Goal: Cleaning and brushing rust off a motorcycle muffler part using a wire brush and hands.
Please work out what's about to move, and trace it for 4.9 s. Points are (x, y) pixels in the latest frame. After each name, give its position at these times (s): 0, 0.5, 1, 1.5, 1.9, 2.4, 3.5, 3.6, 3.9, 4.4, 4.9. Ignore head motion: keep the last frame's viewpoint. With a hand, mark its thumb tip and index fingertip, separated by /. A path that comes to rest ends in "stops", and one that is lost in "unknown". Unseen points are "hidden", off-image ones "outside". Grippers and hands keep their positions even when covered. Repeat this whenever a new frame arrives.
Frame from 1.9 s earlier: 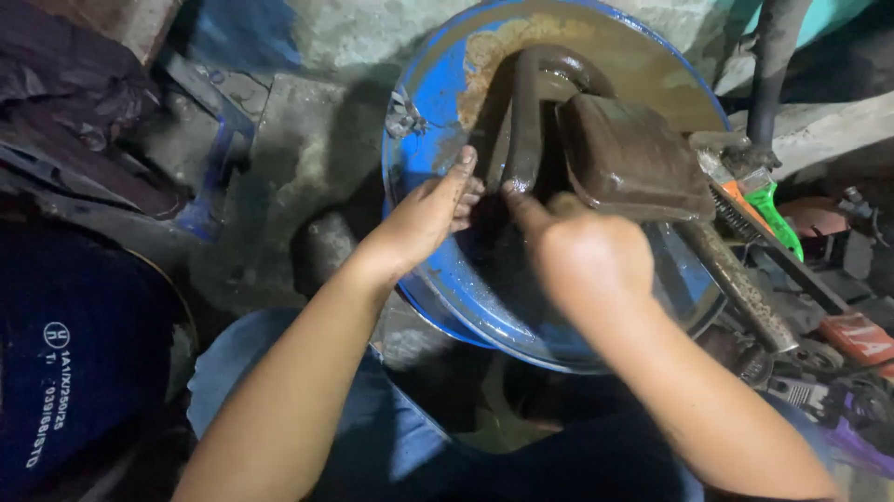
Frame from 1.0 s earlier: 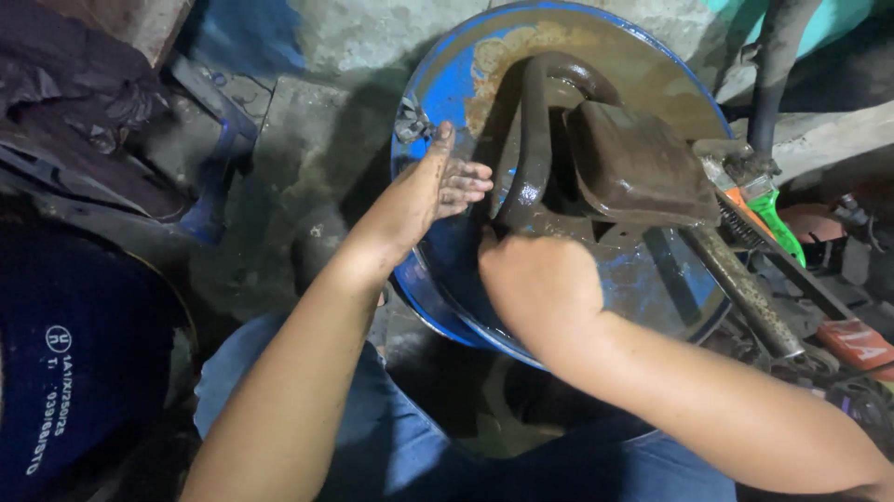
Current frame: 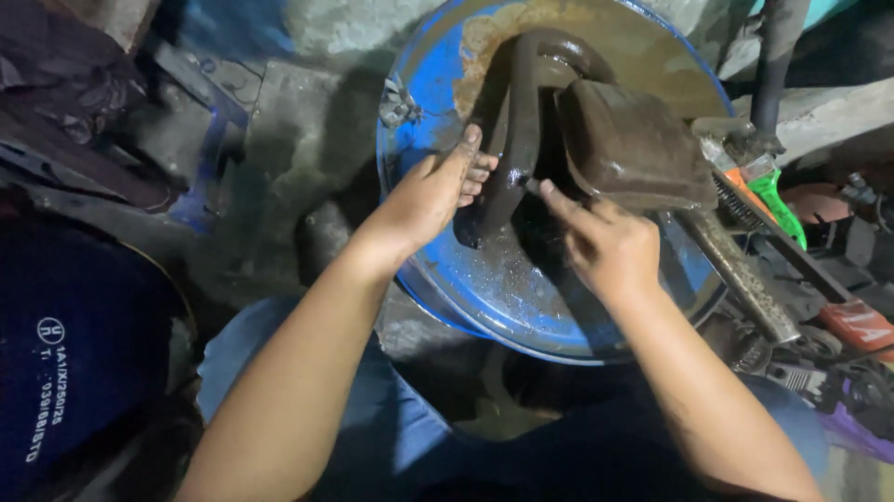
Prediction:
small black wire brush: (528, 184) (486, 245) (514, 198) (489, 232) (482, 240) (526, 198) (526, 164) (510, 192) (501, 203) (480, 228) (477, 245)
right hand: (571, 225)/(545, 198) (528, 271)/(494, 247) (554, 235)/(526, 207) (537, 254)/(502, 228) (528, 263)/(494, 244) (548, 222)/(537, 194) (555, 217)/(537, 173) (540, 246)/(514, 207) (539, 236)/(511, 211) (523, 263)/(497, 235) (519, 276)/(487, 251)

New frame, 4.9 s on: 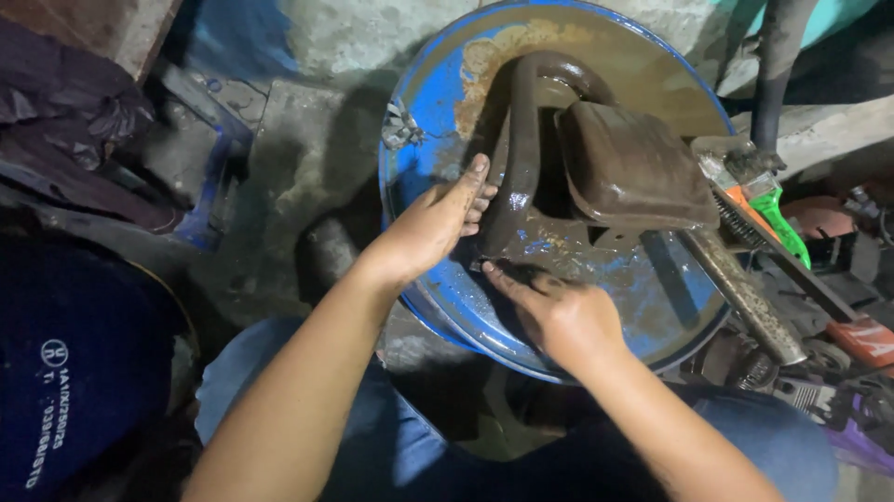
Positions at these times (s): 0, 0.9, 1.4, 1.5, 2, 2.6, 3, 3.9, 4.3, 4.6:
small black wire brush: (482, 266) (521, 195) (513, 202) (504, 228) (516, 226) (494, 261) (497, 252) (506, 236) (532, 207) (518, 221)
right hand: (524, 298)/(492, 273) (555, 248)/(529, 206) (553, 251)/(524, 215) (543, 275)/(514, 241) (545, 260)/(525, 243) (534, 279)/(509, 261) (530, 276)/(509, 253) (543, 277)/(514, 245) (560, 250)/(540, 211) (554, 264)/(528, 229)

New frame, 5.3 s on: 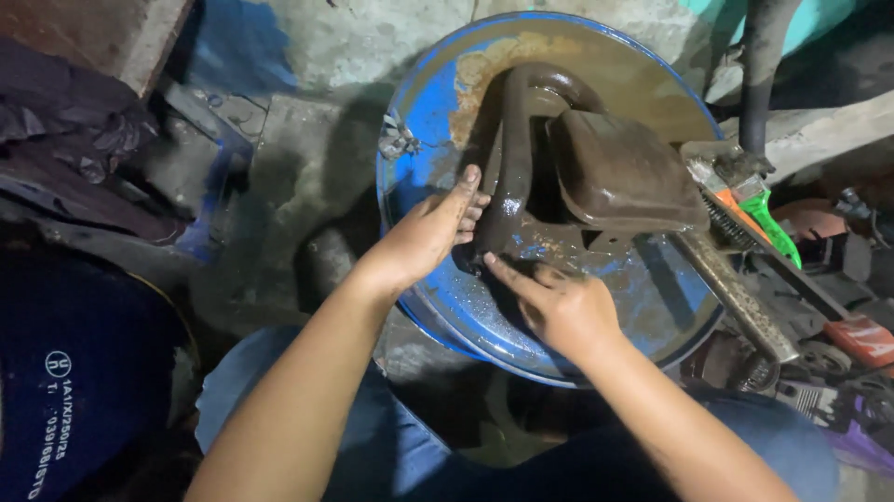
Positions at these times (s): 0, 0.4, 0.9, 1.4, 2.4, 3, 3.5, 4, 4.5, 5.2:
small black wire brush: (483, 259) (499, 205) hidden hidden (750, 194) (714, 182) (732, 165) (679, 183) (508, 245) (509, 224)
left hand: (475, 166)/(488, 203) (439, 147)/(475, 182) (376, 115)/(435, 145) (374, 117)/(438, 145) (482, 191)/(468, 232) (470, 180)/(471, 202) (470, 177)/(476, 201) (466, 179)/(480, 211) (478, 182)/(486, 213) (479, 178)/(483, 211)
right hand: (528, 294)/(495, 265) (527, 239)/(519, 234) (472, 221)/(479, 246) (465, 236)/(475, 246) (780, 207)/(776, 193) (722, 188)/(732, 177) (748, 165)/(743, 167) (718, 199)/(696, 187) (534, 286)/(523, 267) (535, 257)/(526, 238)

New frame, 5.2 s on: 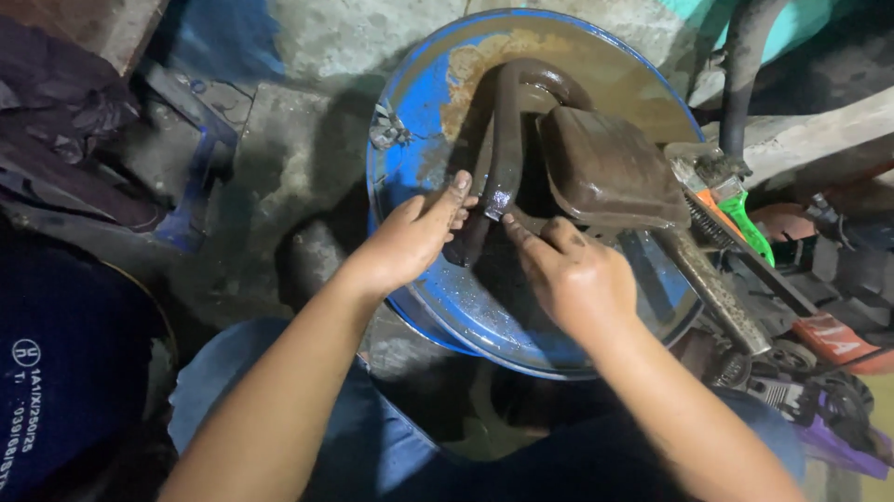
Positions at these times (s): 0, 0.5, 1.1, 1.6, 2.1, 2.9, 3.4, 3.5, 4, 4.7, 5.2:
small black wire brush: (499, 216) (482, 255) (478, 246) (499, 235) (435, 190) (439, 215) (449, 211) (447, 213) (444, 220) (444, 225) (455, 211)
left hand: (471, 168)/(474, 203) (471, 166)/(476, 206) (466, 161)/(474, 203) (484, 218)/(467, 213) (450, 197)/(447, 202) (463, 221)/(453, 207) (470, 213)/(467, 202) (469, 213)/(465, 204) (464, 224)/(461, 212) (464, 229)/(460, 222) (473, 210)/(473, 203)
right hand: (524, 249)/(515, 231) (512, 281)/(495, 268) (502, 276)/(492, 263) (510, 270)/(510, 227) (531, 284)/(561, 227) (584, 289)/(596, 244) (625, 260)/(644, 221) (623, 252)/(652, 204) (593, 253)/(628, 189) stops

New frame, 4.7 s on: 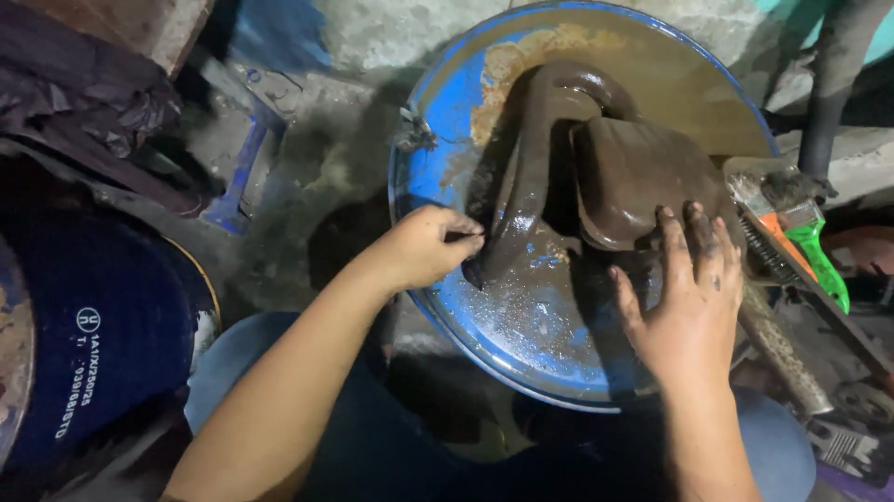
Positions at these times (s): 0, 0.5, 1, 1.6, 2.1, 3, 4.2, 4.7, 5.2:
small black wire brush: (465, 234) (477, 222) (469, 234) (481, 219) (474, 233) (468, 243) (463, 257) (472, 235) (471, 249)
left hand: (483, 241)/(483, 231) (494, 223)/(497, 213) (484, 241)/(487, 227) (495, 221)/(498, 209) (493, 241)/(490, 224) (482, 250)/(483, 239) (471, 255)/(474, 248) (484, 241)/(485, 221) (486, 249)/(480, 231)

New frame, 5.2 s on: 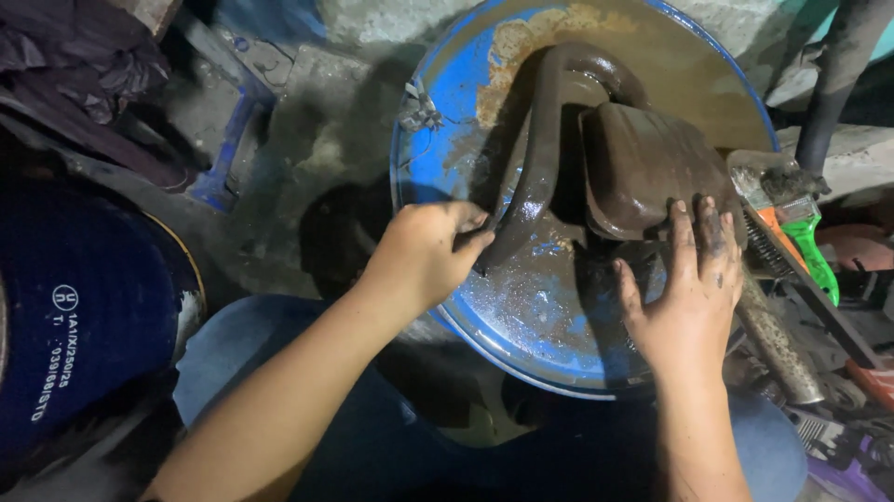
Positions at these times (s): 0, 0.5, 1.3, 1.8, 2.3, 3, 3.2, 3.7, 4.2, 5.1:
small black wire brush: (474, 234) (475, 235) (480, 233) (476, 222) (468, 232) (471, 218) (476, 212) (474, 215) (471, 225) (479, 211)
left hand: (490, 234)/(483, 215) (492, 238)/(483, 219) (496, 235)/(487, 213) (493, 229)/(485, 208) (484, 246)/(481, 224) (490, 226)/(490, 213) (494, 219)/(500, 205) (493, 219)/(496, 208) (489, 228)/(488, 218) (498, 213)/(494, 206)

